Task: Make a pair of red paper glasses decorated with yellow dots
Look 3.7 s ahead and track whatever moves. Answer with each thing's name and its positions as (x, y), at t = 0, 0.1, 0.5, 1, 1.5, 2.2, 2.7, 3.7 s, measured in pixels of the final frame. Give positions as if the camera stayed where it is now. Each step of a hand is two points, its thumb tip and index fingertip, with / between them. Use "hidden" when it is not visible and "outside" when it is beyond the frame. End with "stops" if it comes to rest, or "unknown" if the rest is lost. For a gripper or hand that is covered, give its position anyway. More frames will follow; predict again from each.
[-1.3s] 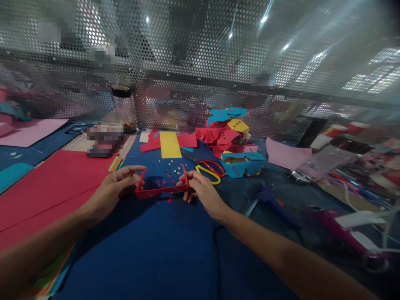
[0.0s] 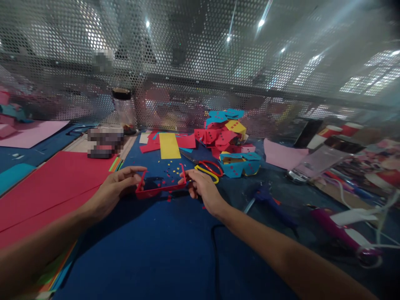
red paper glasses with yellow dots: (162, 190) (162, 191) (162, 192) (161, 188) (161, 188) (160, 188) (155, 188) (154, 189)
left hand: (144, 176)/(147, 169) (145, 177)/(148, 170) (145, 177)/(148, 172) (141, 173)/(142, 171) (140, 172)/(142, 172) (141, 174)/(144, 173) (146, 181)/(153, 182) (144, 180)/(150, 181)
right hand: (189, 173)/(182, 177) (189, 168)/(182, 174) (188, 174)/(185, 168) (191, 173)/(186, 171) (190, 178)/(181, 176) (187, 179)/(180, 178) (186, 178)/(179, 175) (184, 180)/(182, 183)

